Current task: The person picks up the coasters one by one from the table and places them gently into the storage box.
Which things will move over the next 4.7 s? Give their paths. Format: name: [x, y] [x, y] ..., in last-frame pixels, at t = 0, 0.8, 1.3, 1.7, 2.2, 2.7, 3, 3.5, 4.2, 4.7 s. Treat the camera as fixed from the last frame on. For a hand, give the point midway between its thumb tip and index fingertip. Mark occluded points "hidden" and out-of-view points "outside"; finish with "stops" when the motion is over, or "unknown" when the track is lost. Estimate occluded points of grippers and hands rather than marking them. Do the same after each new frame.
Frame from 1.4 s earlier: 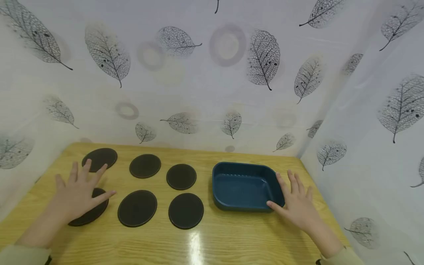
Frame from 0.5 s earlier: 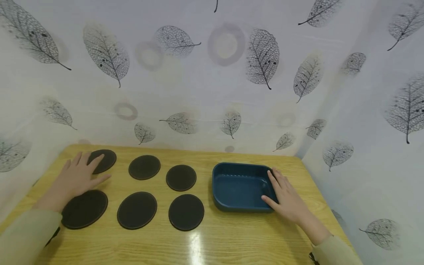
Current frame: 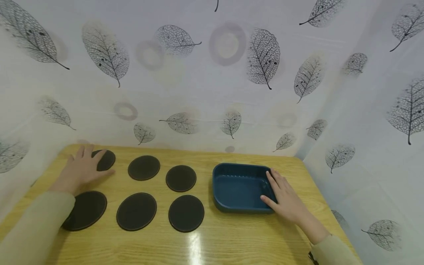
round black coaster: [98, 161] [100, 160] [101, 161] [107, 162] [123, 158] [151, 159] [170, 165] [195, 170] [229, 181] [235, 187]
left hand: [109, 160] [111, 159] [110, 162] [116, 162] [133, 160] [158, 161] [176, 168] [203, 174] [238, 187] [244, 191]

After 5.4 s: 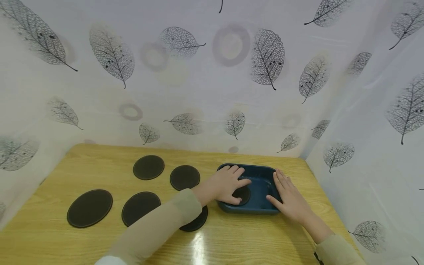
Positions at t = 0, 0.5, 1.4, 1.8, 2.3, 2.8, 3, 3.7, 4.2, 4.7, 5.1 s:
round black coaster: [149, 167] [149, 167] [149, 167] [149, 167] [149, 167] [149, 166] [150, 166] [150, 165] [150, 167] [163, 166] [181, 166]
left hand: [247, 192] [236, 186] [199, 170] [183, 167] [168, 166] [163, 168] [162, 168] [161, 168] [161, 169] [173, 169] [190, 170]

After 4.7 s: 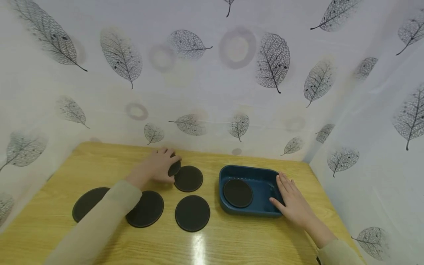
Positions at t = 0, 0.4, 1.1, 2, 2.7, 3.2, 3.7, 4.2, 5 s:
round black coaster: [168, 166] [185, 166] [215, 173] [242, 187] [240, 194] stops
left hand: [177, 169] [194, 171] [224, 179] [252, 194] [252, 194] [248, 190] [237, 182] [221, 175] [202, 180]

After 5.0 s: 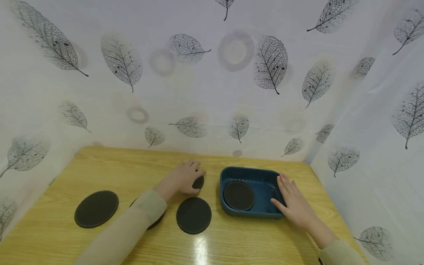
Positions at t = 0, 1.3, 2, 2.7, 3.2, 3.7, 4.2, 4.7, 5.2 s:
round black coaster: [189, 181] [196, 177] [208, 171] [233, 178] [243, 189] [240, 193] stops
left hand: [203, 182] [206, 180] [218, 176] [242, 185] [254, 194] [252, 195] [246, 193] [236, 195] [222, 202]

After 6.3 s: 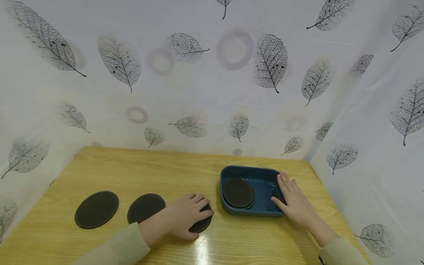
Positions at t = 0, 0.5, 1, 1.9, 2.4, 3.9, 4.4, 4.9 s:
round black coaster: [195, 215] [195, 215] [195, 216] [211, 197] [228, 191] [239, 192] stops
left hand: [207, 225] [207, 223] [205, 224] [222, 205] [238, 200] [252, 195] [245, 194] [233, 196]

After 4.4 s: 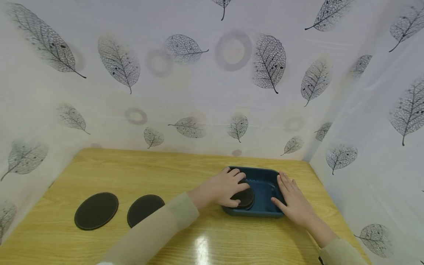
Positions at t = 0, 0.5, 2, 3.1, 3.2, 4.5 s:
round black coaster: [146, 213] [146, 213] [146, 213] [147, 211] [147, 211] [162, 198]
left hand: [245, 195] [233, 196] [180, 206] [161, 215] [161, 215] [172, 201]

